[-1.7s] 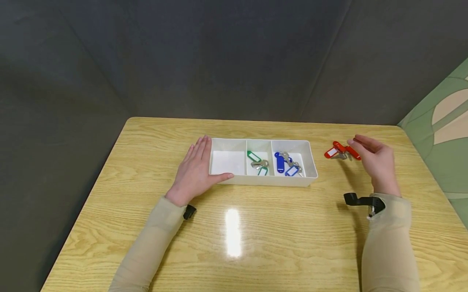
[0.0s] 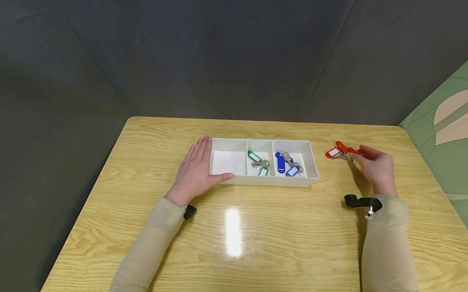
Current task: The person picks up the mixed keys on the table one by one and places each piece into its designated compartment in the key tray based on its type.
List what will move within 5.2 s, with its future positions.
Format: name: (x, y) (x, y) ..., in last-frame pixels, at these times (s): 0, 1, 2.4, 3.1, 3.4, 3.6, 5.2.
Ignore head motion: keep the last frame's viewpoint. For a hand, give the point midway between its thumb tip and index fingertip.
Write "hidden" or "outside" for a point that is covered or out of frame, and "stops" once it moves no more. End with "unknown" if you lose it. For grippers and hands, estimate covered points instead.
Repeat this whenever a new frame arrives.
key with red tag: (351, 152) (350, 154) (350, 153) (350, 151) (351, 149) (351, 149) (352, 141)

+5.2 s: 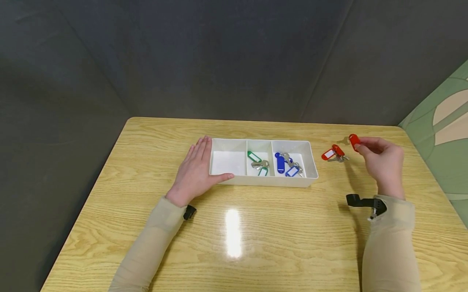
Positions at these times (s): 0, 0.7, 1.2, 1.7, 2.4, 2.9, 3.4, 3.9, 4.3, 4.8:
key with red tag: (351, 141) (352, 137) (349, 135) (348, 133) (347, 132) (341, 132) (338, 131) (337, 129) (329, 129) (315, 132)
right hand: (363, 142) (365, 139) (362, 137) (360, 135) (358, 132) (353, 133) (350, 132) (349, 131) (341, 131) (327, 133)

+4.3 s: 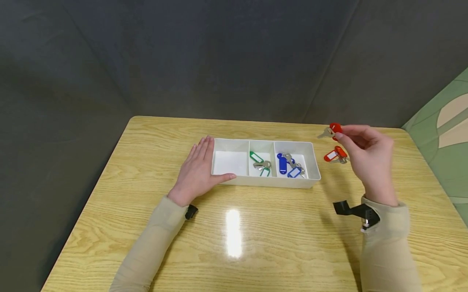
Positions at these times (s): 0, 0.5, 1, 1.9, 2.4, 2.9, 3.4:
key with red tag: (332, 131) (318, 133) (307, 137) (292, 140) (284, 142) (279, 142) (277, 140)
right hand: (345, 132) (330, 134) (321, 138) (304, 141) (297, 143) (292, 142) (289, 141)

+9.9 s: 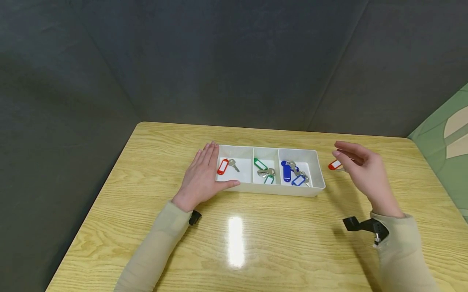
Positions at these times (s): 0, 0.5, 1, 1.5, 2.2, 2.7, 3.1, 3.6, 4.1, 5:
right hand: (341, 148) (354, 150) (363, 151) (365, 153) (358, 164) (353, 166) (351, 165) (351, 165) (353, 166) (358, 166)

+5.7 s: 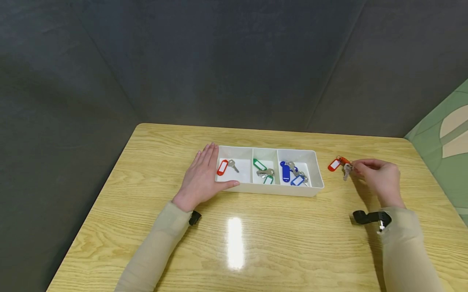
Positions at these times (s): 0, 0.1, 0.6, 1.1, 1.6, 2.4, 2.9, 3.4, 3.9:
key with red tag: (346, 166) (346, 166) (348, 162) (345, 161) (343, 157) (338, 153) (334, 153) (324, 155) (316, 157)
right hand: (360, 163) (360, 163) (361, 158) (359, 157) (357, 153) (353, 149) (348, 148) (338, 150) (330, 151)

